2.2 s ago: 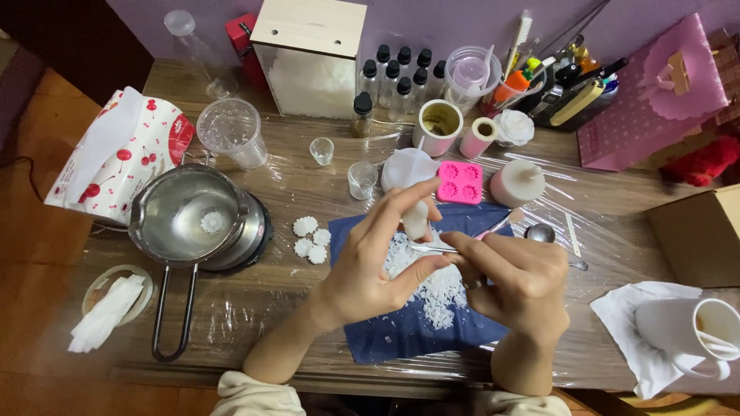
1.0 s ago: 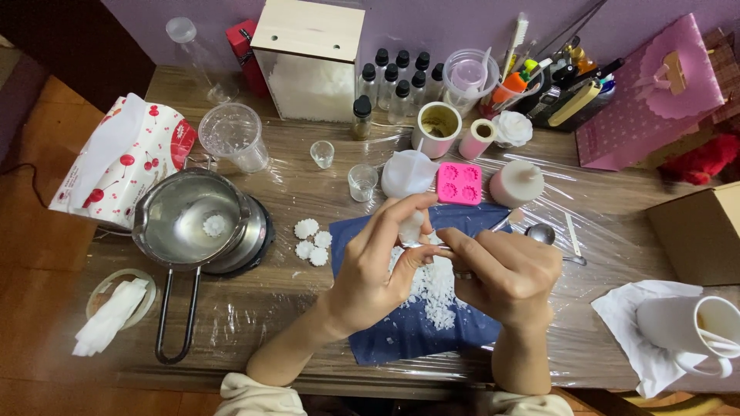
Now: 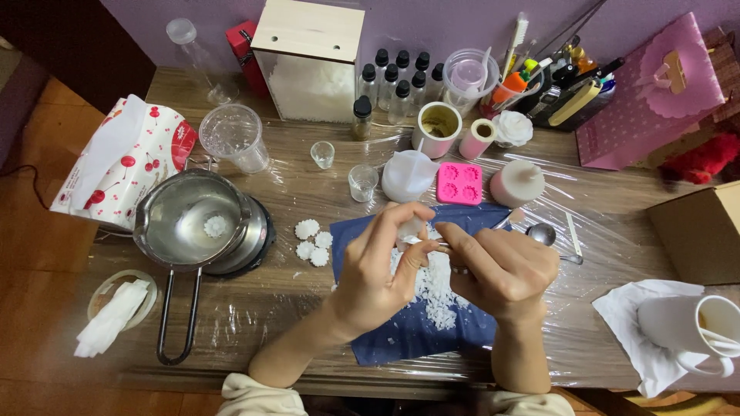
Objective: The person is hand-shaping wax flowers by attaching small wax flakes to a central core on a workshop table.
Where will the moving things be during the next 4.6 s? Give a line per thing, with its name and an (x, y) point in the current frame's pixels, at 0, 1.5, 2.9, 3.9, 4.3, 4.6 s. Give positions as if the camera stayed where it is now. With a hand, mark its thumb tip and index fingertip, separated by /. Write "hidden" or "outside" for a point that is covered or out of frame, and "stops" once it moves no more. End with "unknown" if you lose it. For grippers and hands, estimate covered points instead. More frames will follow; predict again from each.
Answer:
white wax core piece: (409, 229) (423, 224) (418, 228) (413, 231) (415, 237) (423, 241)
left hand: (430, 234)/(429, 210) (425, 237)/(433, 191) (444, 251)/(448, 208) (435, 252)/(438, 206) (437, 250)/(440, 203) (443, 254)/(455, 219)
right hand: (463, 232)/(444, 239) (456, 231)/(441, 222) (456, 243)/(444, 244) (454, 255)/(448, 246) (450, 256)/(447, 244) (459, 250)/(458, 244)

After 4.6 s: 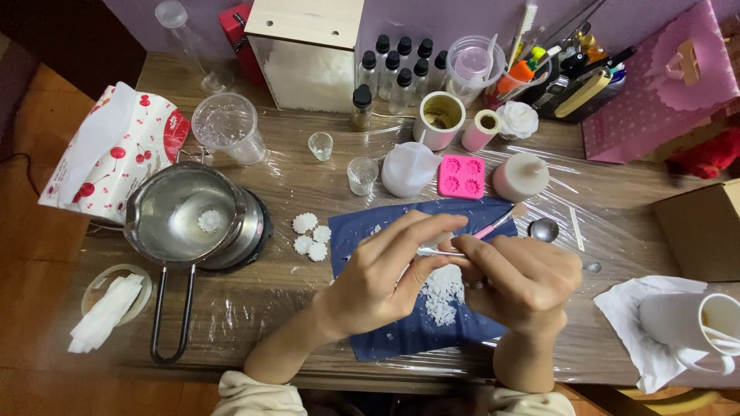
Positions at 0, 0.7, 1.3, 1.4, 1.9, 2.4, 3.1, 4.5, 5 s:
white wax core piece: (425, 243) (418, 245) (425, 244) (428, 245) (419, 243) (423, 227) (438, 235) (436, 250) (434, 243)
thin metal sculpting tool: (462, 254) (463, 261) (466, 260) (467, 260) (465, 261) (483, 250) (491, 245) (475, 263) (472, 256)
left hand: (446, 257)/(460, 220) (445, 261)/(443, 221) (445, 260)/(448, 222) (451, 252)/(458, 227) (446, 249)/(444, 231) (411, 235)/(433, 202) (456, 258)/(459, 219) (457, 276)/(465, 219) (453, 267)/(454, 211)
right hand: (463, 252)/(462, 244) (473, 251)/(458, 253) (481, 253)/(459, 250) (470, 255)/(464, 259) (455, 253)/(457, 253) (477, 245)/(471, 245) (479, 242)/(471, 245) (468, 263)/(459, 264) (464, 256)/(459, 254)

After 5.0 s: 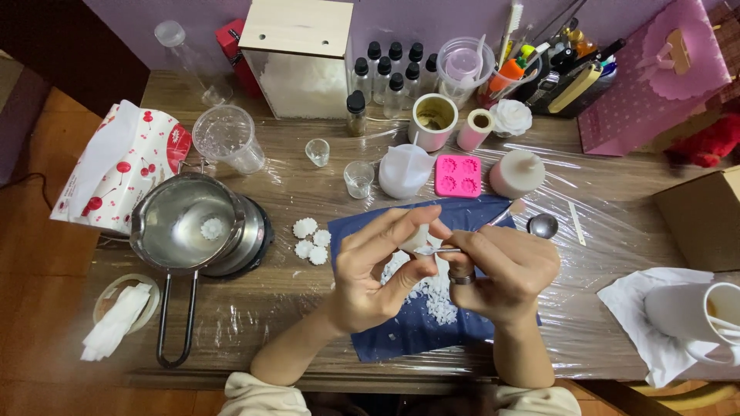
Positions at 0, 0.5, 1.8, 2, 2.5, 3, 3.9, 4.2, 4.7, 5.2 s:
thin metal sculpting tool: (457, 251) (452, 249) (459, 234) (462, 231) (457, 239) (449, 242) (462, 256) (464, 230) (460, 238) (452, 241)
left hand: (435, 262)/(434, 207) (430, 258)/(427, 210) (446, 281)/(439, 219) (454, 282)/(450, 218) (439, 269)/(443, 217) (433, 272)/(436, 218) (427, 265)/(436, 208) (438, 272)/(445, 219) stops
right hand: (447, 251)/(446, 250) (445, 248)/(441, 250) (459, 230)/(446, 243) (465, 229)/(453, 240) (459, 234)/(446, 245) (452, 243)/(444, 243) (457, 255)/(451, 244) (462, 236)/(456, 233) (457, 240)/(452, 238) (453, 241)/(447, 246)

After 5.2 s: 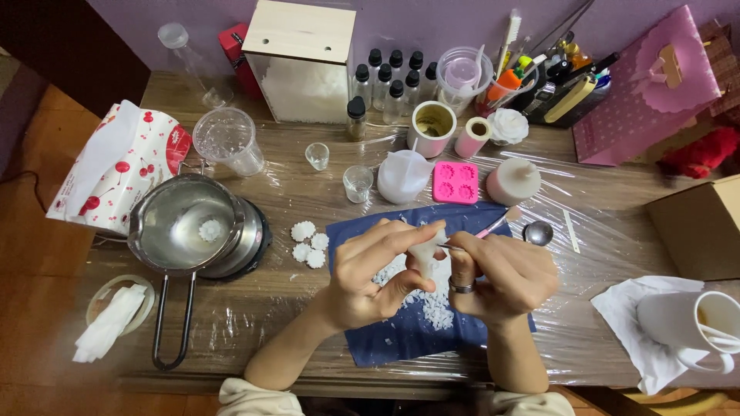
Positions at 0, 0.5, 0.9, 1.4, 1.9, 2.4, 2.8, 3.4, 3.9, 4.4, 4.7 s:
white wax core piece: (425, 251) (423, 249) (422, 251) (424, 254) (436, 255) (414, 242) (416, 259) (413, 262) (401, 265) (397, 261) (395, 248)
thin metal sculpting tool: (452, 246) (451, 249) (449, 253) (448, 257) (461, 256) (440, 267) (441, 284) (441, 285) (433, 283) (426, 275) (420, 267)
left hand: (442, 278)/(442, 227) (438, 275)/(441, 225) (434, 276)/(438, 230) (419, 283)/(443, 248) (427, 283)/(454, 256) (432, 271)/(429, 216) (422, 290)/(416, 241) (425, 290)/(408, 243) (417, 288)/(392, 250) (408, 274)/(388, 251) (410, 266)/(394, 236)
right hand: (454, 246)/(446, 251) (451, 248)/(446, 252) (448, 251)/(444, 257) (446, 257)/(442, 252) (461, 257)/(457, 249) (446, 261)/(434, 253) (449, 282)/(436, 253) (435, 289)/(435, 249) (422, 287)/(424, 249) (417, 280)/(418, 243) (425, 260)/(409, 242)

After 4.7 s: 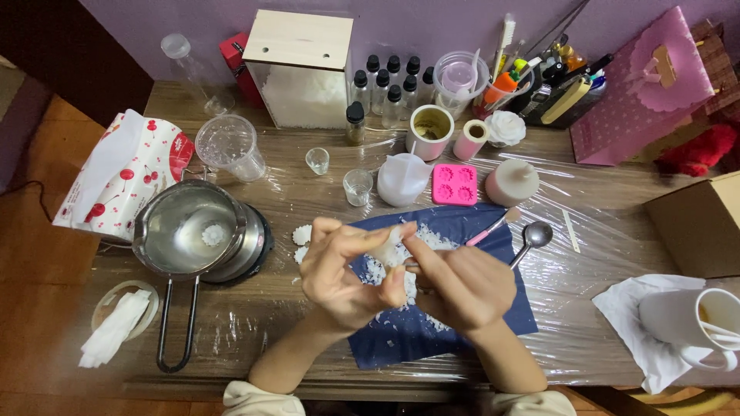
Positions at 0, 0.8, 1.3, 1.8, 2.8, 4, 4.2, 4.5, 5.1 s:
white wax core piece: (391, 248) (408, 266) (403, 258) (390, 252) (407, 228) (405, 237) (391, 233) (370, 220) (353, 219)
thin metal sculpting tool: (416, 267) (422, 264) (425, 263) (424, 241) (456, 244) (496, 264) (509, 261) (457, 200) (435, 293)
left hand: (406, 265)/(390, 236) (425, 280)/(425, 249) (417, 262)/(415, 241) (402, 241)/(399, 231) (422, 228)/(423, 228) (413, 252)/(420, 224) (404, 243)/(409, 232) (360, 213)/(378, 207) (361, 226)/(359, 199)
right hand: (421, 260)/(405, 243) (425, 274)/(424, 291) (416, 265)/(410, 282) (424, 238)/(416, 241) (460, 242)/(455, 252) (516, 254)/(492, 257) (550, 235)/(524, 248) (461, 201)/(441, 210) (468, 266)/(428, 224)

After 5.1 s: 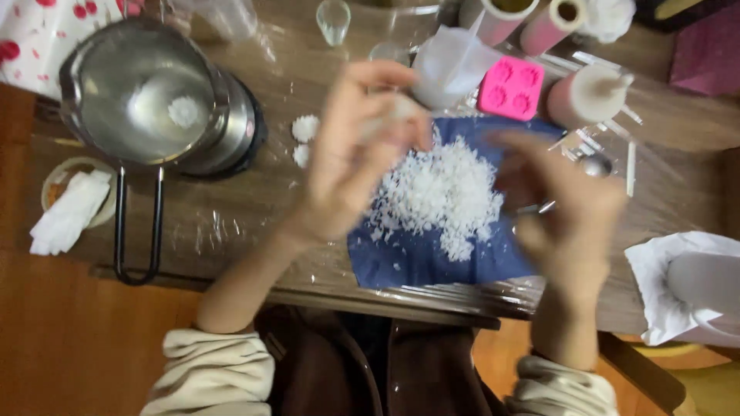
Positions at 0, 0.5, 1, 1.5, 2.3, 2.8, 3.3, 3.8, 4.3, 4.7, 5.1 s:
white wax core piece: (400, 117) (336, 201) (340, 202) (337, 202) (318, 194) (374, 195) (399, 152) (396, 170) (392, 178) stops
thin metal sculpting tool: (472, 229) (435, 271) (459, 256) (466, 207) (418, 199) (491, 194) (466, 163) (436, 187) (428, 196) stops
left hand: (411, 131)/(414, 84) (352, 208)/(345, 185) (351, 199)/(342, 201) (353, 204)/(338, 198) (332, 188)/(325, 192) (387, 197)/(384, 193) (408, 165)/(408, 142) (426, 200)/(427, 157) (428, 199)/(401, 182) (425, 191)/(402, 186) (428, 188)/(399, 183)
right hand: (533, 206)/(494, 141) (389, 265)/(395, 255) (396, 244)/(402, 244) (421, 189)/(426, 188) (367, 188)/(363, 180) (451, 175)/(458, 179) (485, 168)/(456, 133) (435, 188)/(435, 181) (430, 196)/(434, 194) (433, 193)/(436, 195) (443, 186)/(437, 196)

